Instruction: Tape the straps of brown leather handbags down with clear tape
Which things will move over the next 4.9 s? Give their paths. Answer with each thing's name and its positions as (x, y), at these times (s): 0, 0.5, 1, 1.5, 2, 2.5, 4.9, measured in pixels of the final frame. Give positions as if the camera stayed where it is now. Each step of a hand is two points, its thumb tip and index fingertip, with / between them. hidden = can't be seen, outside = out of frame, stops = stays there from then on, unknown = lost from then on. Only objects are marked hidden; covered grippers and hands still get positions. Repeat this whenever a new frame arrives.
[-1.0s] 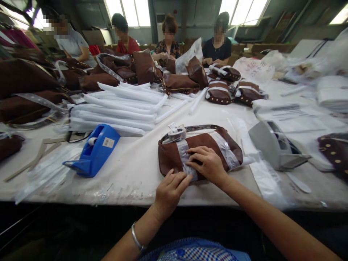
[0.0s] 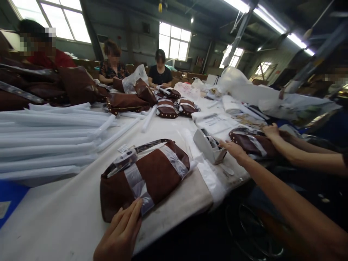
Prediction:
brown handbag with plastic bands: (145, 179) (145, 179) (145, 180) (147, 176) (144, 177) (147, 178) (189, 98)
piece of clear tape: hidden (227, 152) (229, 160) (182, 197) (135, 189) hidden hidden
right hand: (219, 141)/(220, 145) (232, 149)/(231, 150) (230, 161)/(230, 159) (186, 199)/(183, 200) (139, 190)/(141, 184) (133, 143)/(137, 140) (111, 113)/(115, 110)

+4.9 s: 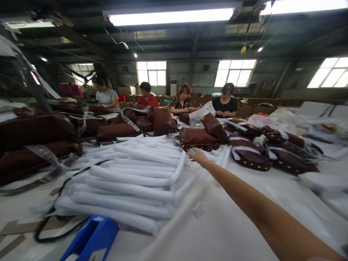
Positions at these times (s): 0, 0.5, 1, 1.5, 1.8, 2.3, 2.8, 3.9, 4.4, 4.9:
brown handbag with studded strap: (198, 139) (199, 131) (271, 114) (323, 216) outside outside outside hidden hidden hidden
right hand: (188, 153)/(189, 149) (196, 116)/(199, 120) outside unknown

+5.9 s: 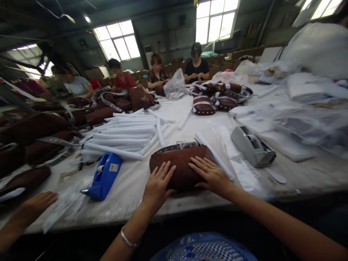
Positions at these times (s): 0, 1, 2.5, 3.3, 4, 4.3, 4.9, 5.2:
brown leather handbag: (182, 165) (182, 164) (181, 160) (177, 162) (172, 153) (183, 159) stops
left hand: (171, 186)/(175, 167) (175, 183)/(179, 180) (179, 182)/(186, 182) (181, 184)/(186, 178) (182, 174)/(184, 165) (179, 171)/(176, 157) (160, 186)/(164, 177) (157, 186)/(161, 179)
right hand: (197, 182)/(189, 165) (198, 175)/(188, 173) (196, 176)/(187, 175) unknown

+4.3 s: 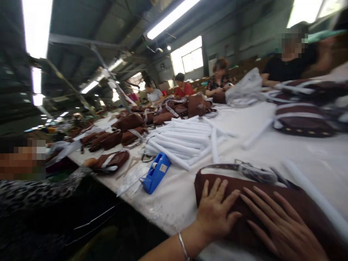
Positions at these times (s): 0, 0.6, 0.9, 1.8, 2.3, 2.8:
brown leather handbag: (258, 207) (248, 203) (249, 204) (246, 198) (245, 194) (244, 198)
left hand: (239, 215)/(238, 191) (206, 218)/(214, 211) (203, 217)/(209, 211) (204, 206)/(211, 209) (235, 196)/(238, 181) (237, 205)/(241, 188)

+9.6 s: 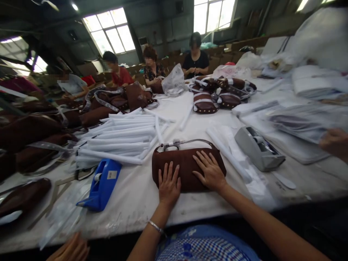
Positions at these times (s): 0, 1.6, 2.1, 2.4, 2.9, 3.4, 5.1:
brown leather handbag: (188, 168) (192, 166) (194, 163) (193, 167) (188, 162) (187, 161) hidden
white foam roll: (229, 154) hidden hidden hidden (208, 184) (200, 183) hidden
left hand: (178, 178)/(178, 166) (184, 178)/(187, 170) (184, 180)/(187, 169) (181, 180)/(187, 168) (181, 183)/(188, 167) (178, 186)/(187, 167) unknown

